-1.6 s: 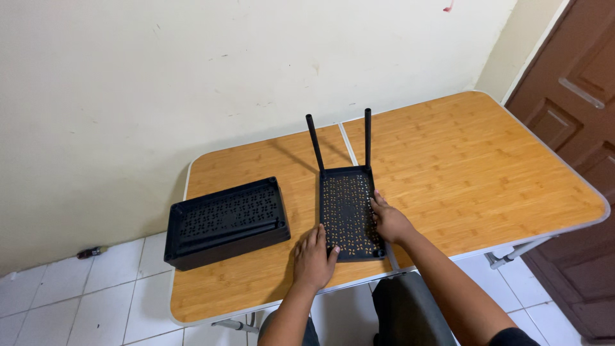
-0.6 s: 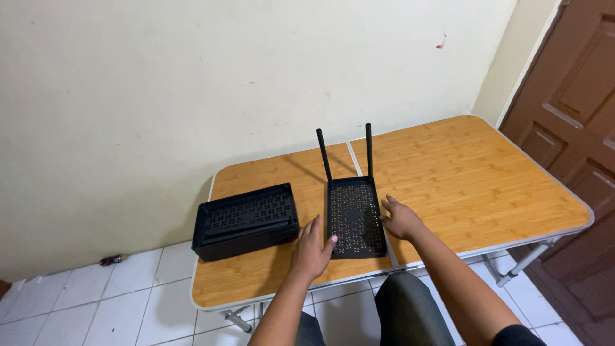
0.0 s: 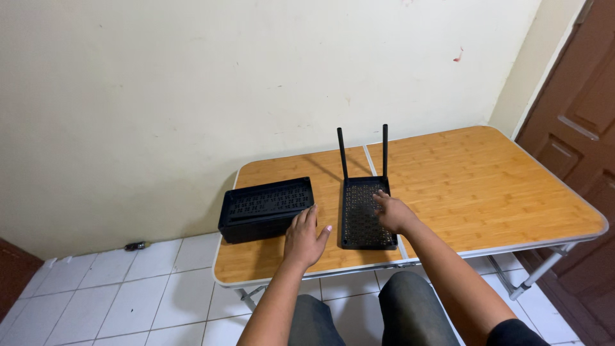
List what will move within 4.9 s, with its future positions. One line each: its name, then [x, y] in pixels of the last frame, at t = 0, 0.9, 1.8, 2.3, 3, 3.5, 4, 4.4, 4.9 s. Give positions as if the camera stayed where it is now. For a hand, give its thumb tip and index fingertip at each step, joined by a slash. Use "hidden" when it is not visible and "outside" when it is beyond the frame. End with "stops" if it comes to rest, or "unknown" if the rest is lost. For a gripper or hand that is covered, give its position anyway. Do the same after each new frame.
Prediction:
black plastic rod: [268, 214] [268, 214] [268, 205] [268, 200] [285, 192] [309, 186] [343, 182] [350, 188] [347, 205]
left hand: [330, 227]/[314, 204] [271, 220]/[256, 203] [250, 205]/[248, 198] [250, 201]/[246, 202] [275, 188]/[256, 190] [298, 174]/[287, 171] [349, 175]/[348, 168] [361, 183]/[358, 177] [355, 198]/[352, 193]
right hand: [379, 211]/[375, 193] [319, 209]/[315, 192] [285, 199]/[282, 191] [286, 193]/[285, 190] [315, 189]/[320, 191] [339, 208]/[345, 200] [351, 217]/[363, 212] [354, 221]/[365, 217] [346, 234]/[352, 230]

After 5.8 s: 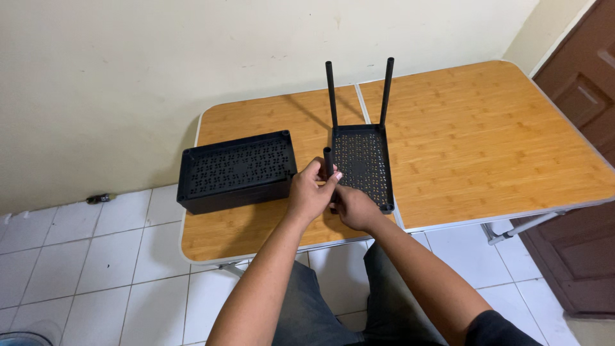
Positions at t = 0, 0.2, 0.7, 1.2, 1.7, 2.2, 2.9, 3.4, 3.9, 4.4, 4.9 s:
left hand: [340, 174]/[333, 171] [340, 175]/[334, 172] [344, 165]/[337, 174] [345, 162]/[335, 178] [348, 164]/[339, 180] [344, 164]/[338, 176] [342, 165]/[339, 175] [343, 164]/[337, 176] [343, 161]/[338, 175] stops
right hand: [338, 203]/[333, 195] [336, 203]/[334, 195] [338, 202]/[334, 196] [337, 203]/[336, 203] [333, 206]/[330, 201] [333, 206]/[329, 200] [334, 200]/[332, 196] [335, 205]/[331, 204] stops

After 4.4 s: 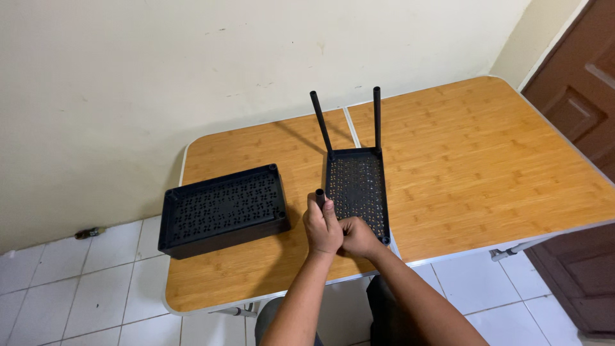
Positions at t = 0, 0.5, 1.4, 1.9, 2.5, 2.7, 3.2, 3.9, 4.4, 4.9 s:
left hand: [329, 198]/[329, 200] [331, 199]/[331, 208] [333, 194]/[334, 213] [333, 196]/[338, 206] [335, 198]/[336, 213] [336, 195]/[337, 212] [336, 196]/[336, 214] [333, 197]/[331, 214] [336, 205]/[331, 219] [338, 206]/[330, 221]
right hand: [333, 240]/[334, 241] [334, 241]/[330, 238] [327, 244]/[329, 231] [333, 243]/[332, 236] [332, 242]/[331, 232] [332, 242]/[331, 229] [331, 242]/[329, 233] [330, 241]/[332, 236] [332, 241]/[331, 234] [332, 242]/[329, 229]

